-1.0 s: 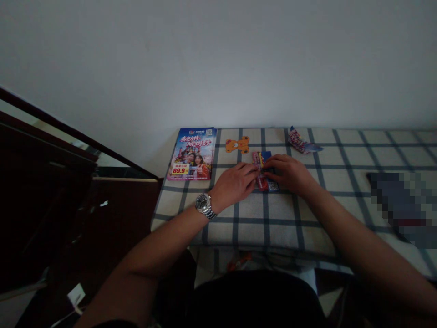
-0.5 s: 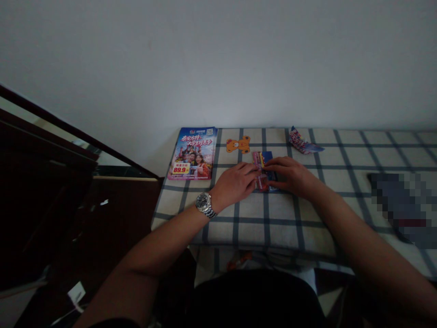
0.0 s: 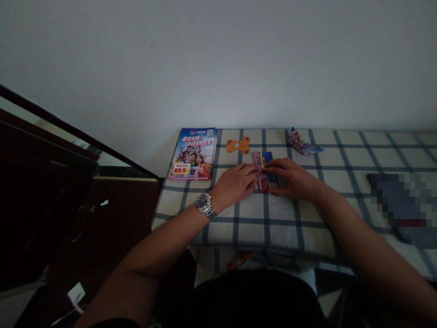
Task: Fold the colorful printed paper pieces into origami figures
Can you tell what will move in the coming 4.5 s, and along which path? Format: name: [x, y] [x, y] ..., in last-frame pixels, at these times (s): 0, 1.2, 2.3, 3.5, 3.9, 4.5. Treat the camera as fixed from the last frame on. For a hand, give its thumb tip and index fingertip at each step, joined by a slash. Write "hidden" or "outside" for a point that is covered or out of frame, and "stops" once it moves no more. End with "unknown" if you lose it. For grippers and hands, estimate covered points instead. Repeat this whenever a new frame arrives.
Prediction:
left hand: [254, 182]/[261, 175] [262, 193]/[263, 175] [265, 190]/[263, 178] [261, 186]/[260, 177] stops
right hand: [269, 190]/[261, 172] [273, 192]/[264, 177] [274, 187]/[269, 182] [267, 170]/[268, 171] [266, 165]/[267, 168] [263, 152]/[264, 154]

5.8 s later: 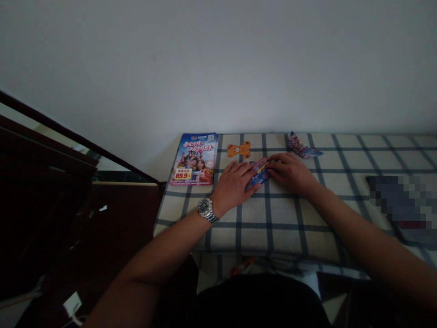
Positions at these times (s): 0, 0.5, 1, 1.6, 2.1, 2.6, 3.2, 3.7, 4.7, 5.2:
left hand: [260, 185]/[258, 173] [254, 185]/[257, 171] [252, 185]/[257, 173] [253, 187]/[259, 174] [253, 187]/[258, 174] [254, 188]/[256, 175] [248, 182]/[252, 178] [247, 175]/[251, 169] [248, 177]/[253, 163] [255, 188]/[260, 182]
right hand: [270, 171]/[265, 169] [270, 177]/[265, 174] [267, 184]/[261, 178] [266, 186]/[261, 179] [267, 188]/[260, 179] [268, 182]/[260, 179] [273, 181]/[265, 179] [277, 174]/[272, 173] [273, 173]/[270, 161] [271, 176]/[266, 167]

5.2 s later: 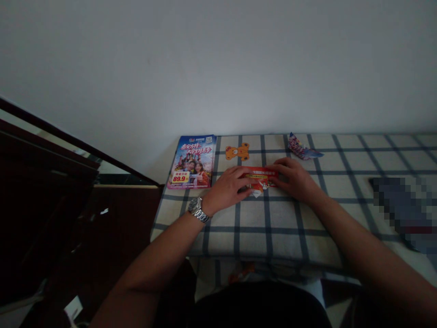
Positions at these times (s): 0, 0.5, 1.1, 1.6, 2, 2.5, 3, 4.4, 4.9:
left hand: [254, 190]/[259, 184] [252, 188]/[258, 181] [250, 185]/[254, 175] [254, 189]/[257, 176] [258, 197]/[259, 176] [253, 192]/[256, 178] [252, 186]/[256, 178] [254, 182]/[254, 182] [254, 185]/[255, 181]
right hand: [271, 178]/[265, 169] [271, 180]/[266, 175] [268, 190]/[263, 186] [269, 184]/[262, 178] [269, 185]/[260, 179] [268, 185]/[263, 181] [268, 188]/[262, 181] [264, 182]/[262, 179] [267, 189]/[258, 183]

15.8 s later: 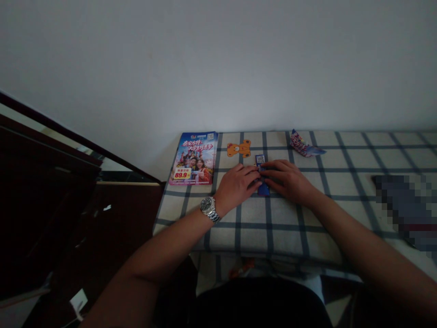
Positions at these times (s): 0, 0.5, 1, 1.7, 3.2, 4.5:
left hand: [261, 184]/[258, 179] [261, 182]/[261, 168] [258, 181]/[258, 177] stops
right hand: [266, 181]/[259, 175] [266, 181]/[259, 175] [266, 181]/[259, 176] [267, 181]/[259, 174] [270, 169]/[267, 168] [267, 158]/[267, 159]

